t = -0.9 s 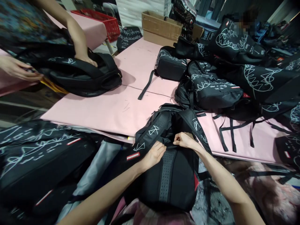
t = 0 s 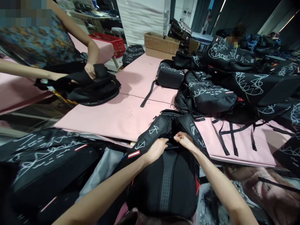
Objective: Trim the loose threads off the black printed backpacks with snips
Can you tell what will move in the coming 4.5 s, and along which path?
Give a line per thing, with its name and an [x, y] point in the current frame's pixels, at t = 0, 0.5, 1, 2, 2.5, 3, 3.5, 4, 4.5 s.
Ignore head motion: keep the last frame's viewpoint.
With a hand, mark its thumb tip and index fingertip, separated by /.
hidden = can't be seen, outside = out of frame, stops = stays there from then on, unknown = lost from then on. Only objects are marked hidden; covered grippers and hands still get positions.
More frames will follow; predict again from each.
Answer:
black backpack with white-printed straps: [166, 164] [168, 166] [168, 166] [172, 155] [172, 152] [172, 146] [169, 142] [167, 140] [165, 142]
left hand: [166, 145]/[169, 142] [167, 142]/[166, 147] [167, 141]/[167, 145] [173, 133]/[175, 133] [166, 130]/[168, 133] [166, 110]/[166, 109] [162, 111]/[162, 114] [160, 108]/[162, 110] [149, 121]/[152, 117]
right hand: [175, 137]/[176, 139] [176, 144]/[176, 142] [174, 144]/[175, 144] unknown

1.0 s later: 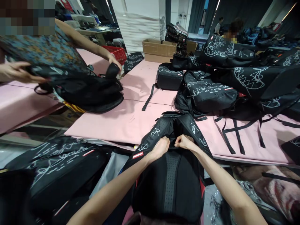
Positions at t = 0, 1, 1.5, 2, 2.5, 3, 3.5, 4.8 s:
black backpack with white-printed straps: [171, 167] [174, 156] [173, 154] [174, 147] [170, 143] [168, 141] [166, 143] [163, 148]
left hand: [168, 142]/[169, 146] [174, 134]/[176, 134] [166, 131]/[168, 134] [165, 112]/[165, 111] [162, 113]/[162, 116] [160, 110]/[161, 112] [148, 124]/[151, 119] [151, 121]/[154, 122]

